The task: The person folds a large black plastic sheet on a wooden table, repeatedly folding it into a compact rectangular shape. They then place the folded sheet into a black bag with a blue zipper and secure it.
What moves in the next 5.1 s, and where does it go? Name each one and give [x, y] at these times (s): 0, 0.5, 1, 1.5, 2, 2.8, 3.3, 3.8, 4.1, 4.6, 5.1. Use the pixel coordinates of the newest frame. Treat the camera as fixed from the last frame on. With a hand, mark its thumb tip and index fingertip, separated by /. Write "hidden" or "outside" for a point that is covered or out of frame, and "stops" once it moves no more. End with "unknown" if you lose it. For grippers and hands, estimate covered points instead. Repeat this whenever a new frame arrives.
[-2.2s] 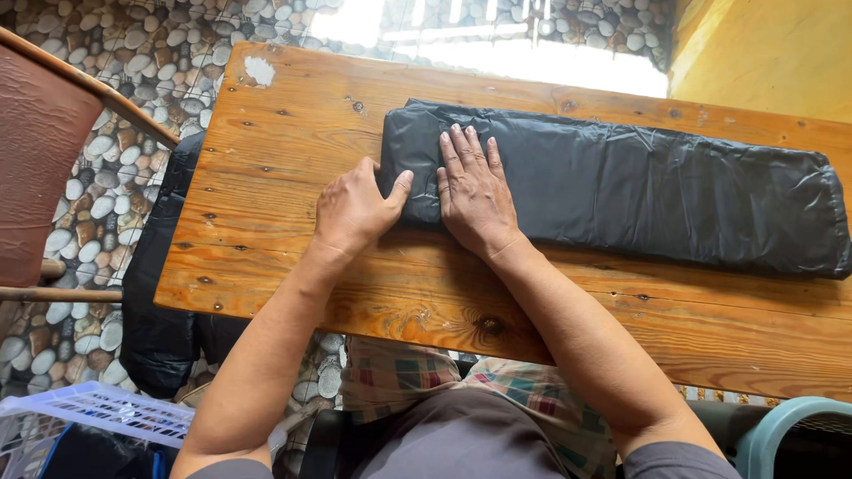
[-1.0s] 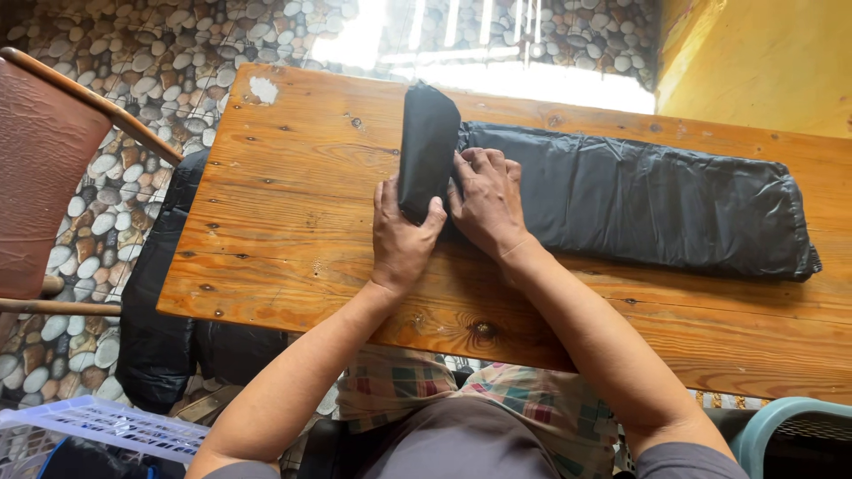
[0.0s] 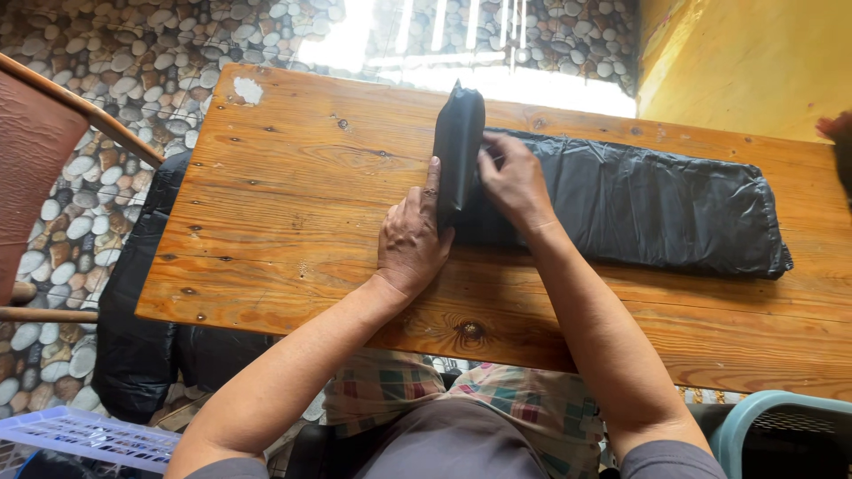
black plastic sheet: [606, 197] [596, 196] [587, 198] [593, 198] [592, 199] [580, 205] [582, 203] [580, 202] [582, 198] stops
left hand: [445, 232]/[435, 162] [450, 238]/[458, 175] [433, 233]/[457, 188] [495, 169]/[495, 134] [496, 175]/[497, 147] [498, 181]/[527, 171] [491, 180]/[524, 157] [492, 178]/[516, 157] [511, 183]/[498, 178] [510, 255]/[504, 182] [487, 249]/[504, 177]
right hand: [482, 156]/[478, 143] [496, 159]/[506, 137] [494, 175]/[517, 134] [495, 183]/[506, 159] [495, 183]/[505, 162] [679, 220]/[701, 198] [724, 282]/[741, 284] [698, 256]/[701, 260] [669, 230]/[678, 234] [644, 229]/[661, 226] [642, 231]/[671, 226]

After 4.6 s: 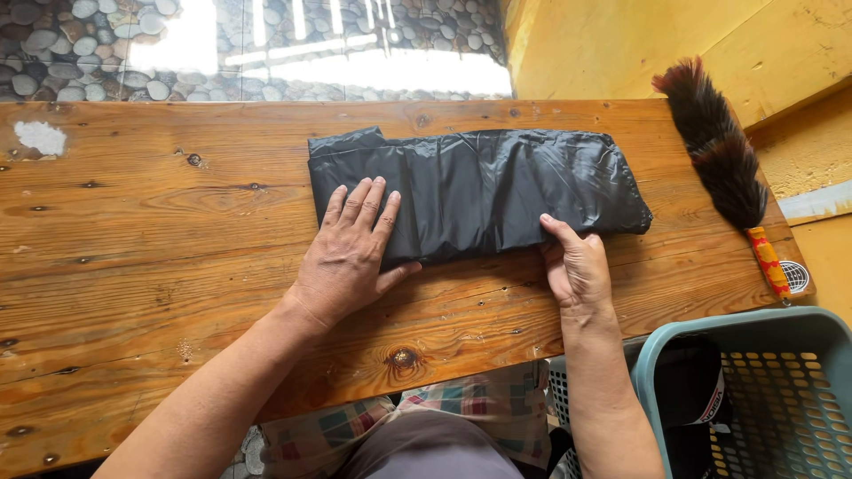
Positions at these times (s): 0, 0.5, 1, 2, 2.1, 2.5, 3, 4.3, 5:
black plastic sheet: [477, 194] [481, 191] [412, 188] [415, 189] [416, 191] stops
left hand: [420, 273]/[396, 198] [396, 270]/[395, 193] [388, 256]/[383, 184] [396, 256]/[388, 184] [397, 259]/[390, 188] [405, 269]/[396, 195] [423, 265]/[394, 196] [425, 268]/[404, 196] [429, 254]/[405, 194]
right hand: [538, 214]/[552, 206] [537, 214]/[560, 204] [492, 241]/[480, 192] [448, 254]/[411, 222] [448, 258]/[411, 223] [416, 236]/[405, 193] [476, 145]/[474, 116] [429, 172]/[443, 127] [413, 199]/[402, 167]

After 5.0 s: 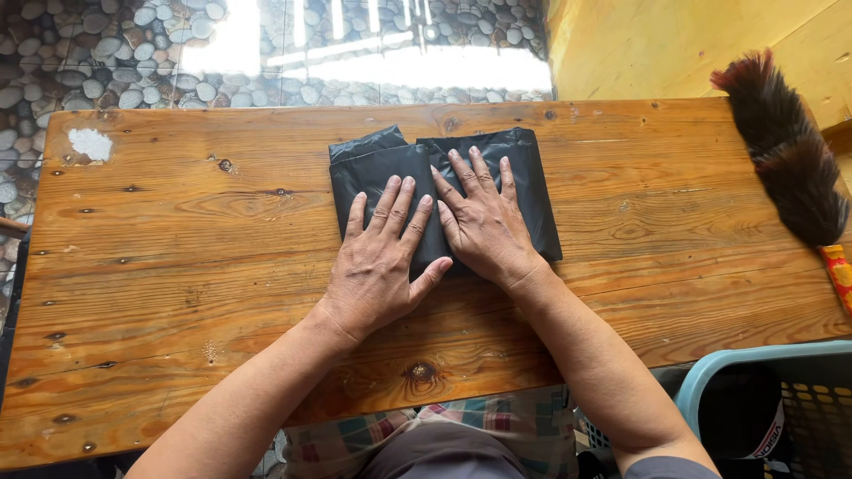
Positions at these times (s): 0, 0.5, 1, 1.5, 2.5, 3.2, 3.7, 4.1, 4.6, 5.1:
black plastic sheet: [445, 202] [441, 202] [448, 197] [417, 192] [386, 206] [419, 265] [415, 262] [413, 261] [415, 269] [424, 223]
left hand: [452, 265]/[430, 202] [452, 264]/[428, 205] [452, 264]/[428, 205] [437, 273]/[422, 201] [367, 201]/[326, 157] [407, 229]/[411, 198] [383, 208]/[372, 217] [384, 211]/[371, 214] [388, 216]/[375, 218] [394, 184]/[381, 170]
right hand: [438, 206]/[428, 172] [516, 181]/[544, 150] [552, 221]/[546, 213] [436, 255]/[464, 209] [429, 223]/[451, 190] [423, 207]/[433, 175] [395, 191]/[419, 203] [391, 193]/[410, 201] [391, 206]/[414, 205] [437, 175]/[455, 163]

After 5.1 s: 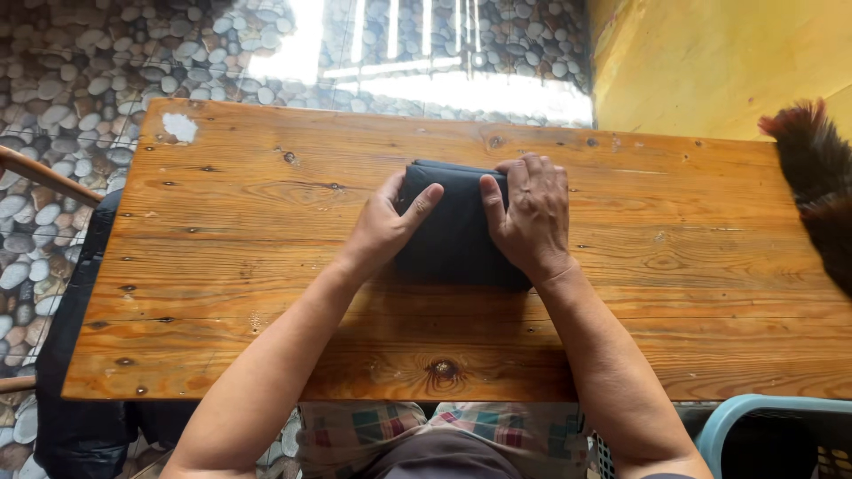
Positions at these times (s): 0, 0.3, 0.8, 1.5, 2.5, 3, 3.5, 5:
black plastic sheet: [463, 226] [473, 217] [454, 194] [433, 175] [493, 206] [497, 206] [497, 239] [434, 156]
left hand: [441, 186]/[428, 174] [461, 175]/[448, 167] [411, 145]/[406, 154] [373, 131]/[374, 153] [476, 221]/[452, 162] [478, 213]/[465, 195] [489, 237]/[452, 156] [383, 131]/[384, 133]
right hand: [482, 182]/[499, 175] [484, 166]/[499, 172] [508, 155]/[553, 115] [460, 183]/[479, 172] [527, 162]/[533, 157] [535, 151]/[537, 156] [489, 178]/[507, 185] [505, 161]/[493, 152]

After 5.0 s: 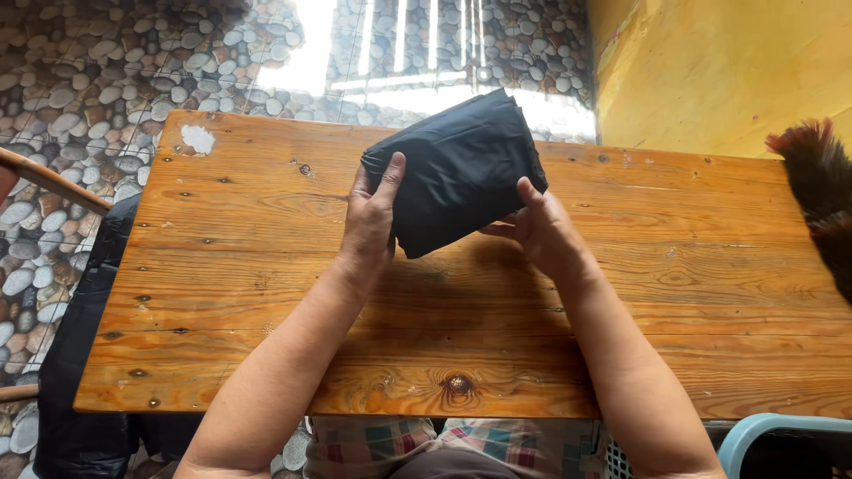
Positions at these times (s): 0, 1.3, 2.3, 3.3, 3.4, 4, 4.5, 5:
black plastic sheet: [453, 173] [468, 170] [456, 233] [473, 256] [475, 258] [478, 263] [487, 264] [486, 264]
left hand: [404, 148]/[404, 150] [411, 154]/[409, 152] [443, 177]/[422, 192] [434, 182]/[437, 215] [438, 184]/[438, 216] [450, 196]/[424, 180] [499, 255]/[442, 200] [499, 255]/[442, 200]
right hand: [523, 179]/[510, 169] [463, 207]/[468, 195] [483, 217]/[498, 158] [454, 202]/[458, 189] [454, 203]/[459, 191] [452, 206]/[462, 199] stops

